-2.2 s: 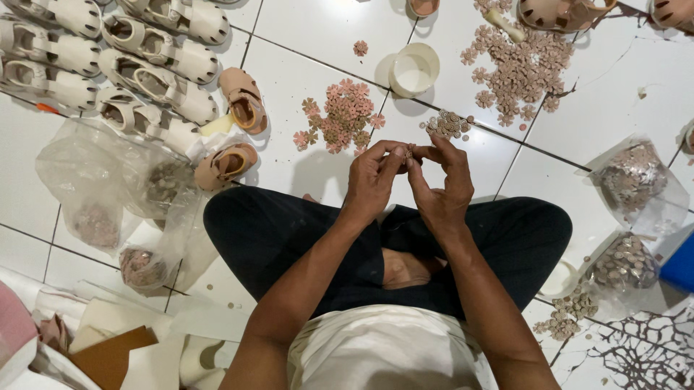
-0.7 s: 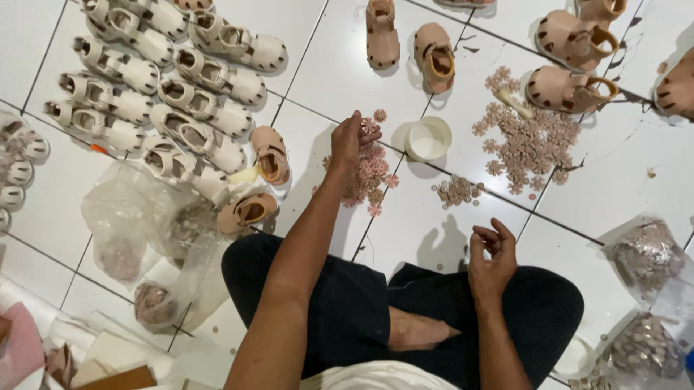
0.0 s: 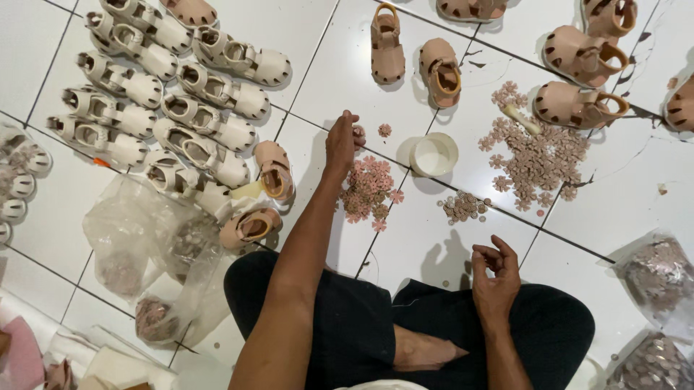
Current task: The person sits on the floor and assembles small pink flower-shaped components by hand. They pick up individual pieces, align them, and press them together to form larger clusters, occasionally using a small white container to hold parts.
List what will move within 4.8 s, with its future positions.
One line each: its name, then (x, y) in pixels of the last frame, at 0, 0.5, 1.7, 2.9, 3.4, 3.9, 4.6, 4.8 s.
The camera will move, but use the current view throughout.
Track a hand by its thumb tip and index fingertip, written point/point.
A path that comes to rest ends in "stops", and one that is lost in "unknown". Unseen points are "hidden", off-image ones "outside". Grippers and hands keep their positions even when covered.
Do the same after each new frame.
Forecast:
left hand: (347, 99)/(362, 108) (355, 138)/(346, 119) (357, 127)/(346, 114) (415, 231)/(404, 237) (362, 202)/(360, 200) (374, 200)/(375, 191) (376, 199)/(374, 198) (383, 203)/(380, 193)
right hand: (478, 255)/(494, 239) (476, 254)/(492, 238) (476, 255)/(491, 238) (443, 263)/(462, 223) (437, 237)/(443, 210) (384, 190)/(391, 163) (385, 203)/(395, 174) (385, 202)/(399, 172)

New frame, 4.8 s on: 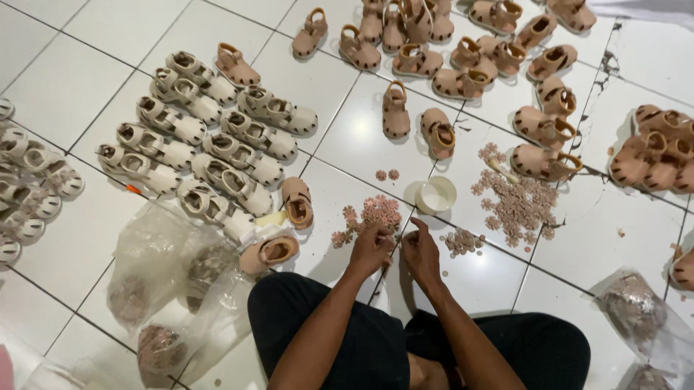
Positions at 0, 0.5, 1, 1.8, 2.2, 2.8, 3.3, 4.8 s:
pink flower cutout: hidden (397, 238) (391, 234) (408, 240) (413, 239) (410, 242) (397, 247) (402, 254)
left hand: (396, 237)/(393, 228) (402, 235)/(403, 231) (387, 223)/(391, 225) (400, 234)/(409, 235) (403, 236)/(412, 238) (400, 236)/(410, 240) (386, 239)/(392, 247) (393, 247)/(400, 250)
right hand: (398, 235)/(411, 210) (423, 216)/(435, 195) (415, 206)/(432, 193) (412, 255)/(412, 243) (414, 253)/(415, 240) (418, 262)/(433, 249) (452, 266)/(459, 249) (439, 284)/(442, 259)

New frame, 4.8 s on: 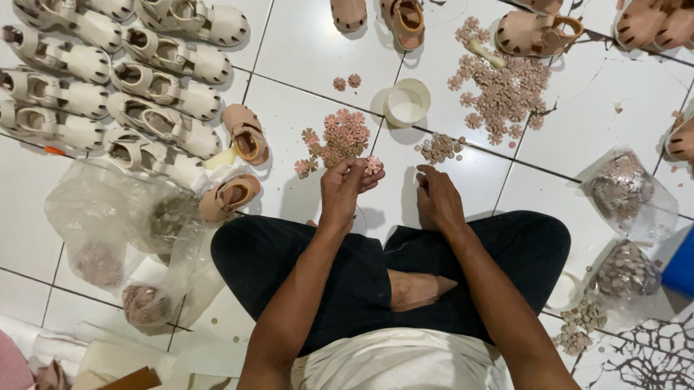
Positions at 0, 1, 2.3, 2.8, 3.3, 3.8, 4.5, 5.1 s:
pink flower cutout: (373, 166) (390, 174) (375, 174) (394, 174) (397, 177) (398, 178) (396, 181) (394, 185)
small round flower center: hidden hidden (462, 142) (409, 178) (407, 177) (399, 178) (397, 180) (394, 185)
left hand: (361, 160)/(372, 162) (378, 170)/(389, 175) (366, 169)/(374, 174) (382, 170)/(391, 171) (386, 172)/(395, 175) (390, 175)/(400, 177) (381, 176)/(393, 176) (380, 179)/(393, 180)
right hand: (418, 189)/(419, 164) (426, 185)/(444, 159) (459, 153)/(468, 131) (414, 178)/(436, 153) (410, 176)/(426, 154) (401, 185)/(420, 160) (405, 179)/(424, 153) (411, 178)/(419, 155)

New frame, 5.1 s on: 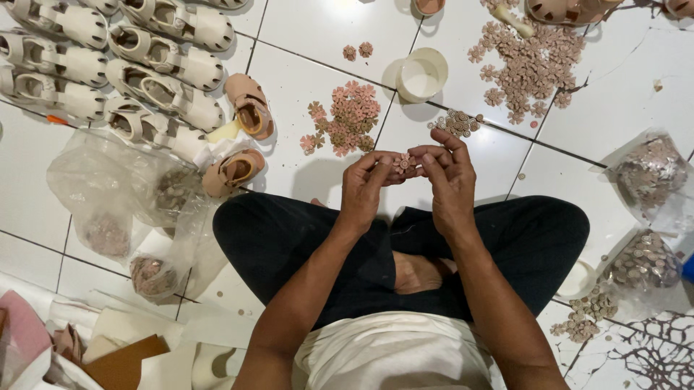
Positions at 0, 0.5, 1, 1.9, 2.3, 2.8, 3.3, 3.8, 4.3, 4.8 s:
pink flower cutout: (403, 164) (404, 167) (375, 135) (334, 53) stops
pink flower cutout: hidden hidden (368, 159) (368, 159) (368, 159) (387, 163) (418, 169) (422, 159) (405, 140) (372, 136)
pink flower cutout: hidden hidden hidden hidden hidden (309, 139) (309, 139) (323, 142) (328, 138) (328, 138)
pile of pink flower cutouts: (347, 117) (347, 117) (347, 117) (347, 117) (347, 117) (347, 110) (363, 137) (368, 143) (398, 164) (398, 164)
left hand: (389, 157)/(403, 158) (404, 167)/(401, 162) (367, 125)/(374, 130) (314, 44)/(309, 34) (340, 101)/(341, 100) (371, 115)/(370, 83) (373, 124)/(371, 96) (391, 147)/(379, 114) (408, 143)/(405, 133) (362, 133)/(368, 133)
right hand: (422, 157)/(432, 132) (409, 167)/(431, 137) (427, 157)/(448, 130) (432, 164)/(449, 143) (393, 160)/(407, 137) (379, 154)/(389, 129) (421, 161)/(432, 141) (428, 155)/(440, 136) (415, 137)/(427, 118) (403, 88)/(420, 63)

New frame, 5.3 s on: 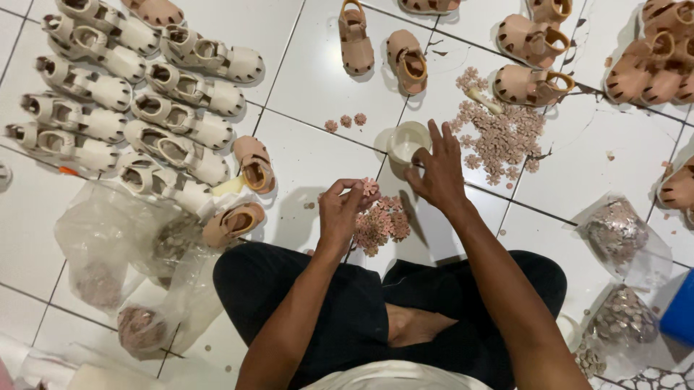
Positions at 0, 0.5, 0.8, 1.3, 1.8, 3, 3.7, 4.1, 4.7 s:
pink flower cutout: (370, 187) (400, 204) (411, 193) (418, 178) (415, 184) (392, 170) (424, 180) (428, 183) (424, 190)
small round flower center: hidden hidden hidden hidden hidden (467, 174) (433, 179) (431, 184) hidden
left hand: (360, 183)/(366, 185) (391, 206)/(399, 208) (399, 195)/(410, 197) (411, 181)/(419, 183) (406, 182)/(414, 188) (380, 163)/(389, 170) (418, 180)/(426, 180) (418, 184)/(428, 185) (418, 186)/(426, 187)
right hand: (404, 169)/(414, 160) (400, 224)/(405, 211) (414, 214)/(418, 201) (419, 201)/(426, 185) (429, 211)/(439, 193) (464, 174)/(468, 152) (438, 187)/(463, 163) (434, 197)/(466, 169) (428, 199)/(454, 172)

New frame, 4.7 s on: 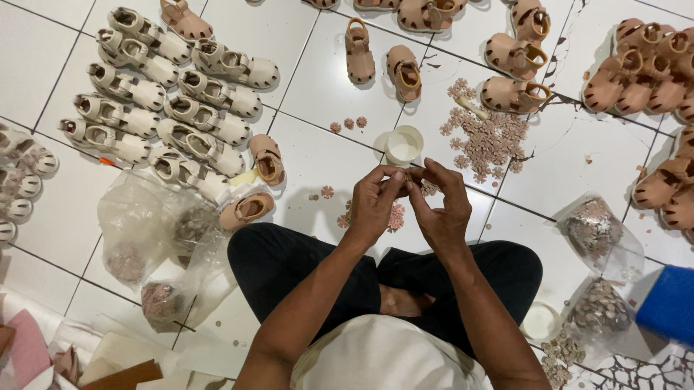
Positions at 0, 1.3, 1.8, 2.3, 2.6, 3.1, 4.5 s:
pink flower cutout: (407, 178) (388, 182) (352, 144) stops
left hand: (401, 174)/(409, 175) (377, 176)/(387, 178) (350, 134)/(351, 138) (345, 155)/(343, 118) (344, 154)/(337, 113) (345, 143)/(343, 130) (326, 185)/(320, 177)
right hand: (409, 184)/(428, 160) (432, 204)/(449, 181) (457, 217)/(472, 199) (455, 219)/(473, 200) (453, 221)/(474, 201) (451, 220)/(470, 199) (396, 160)/(408, 142)

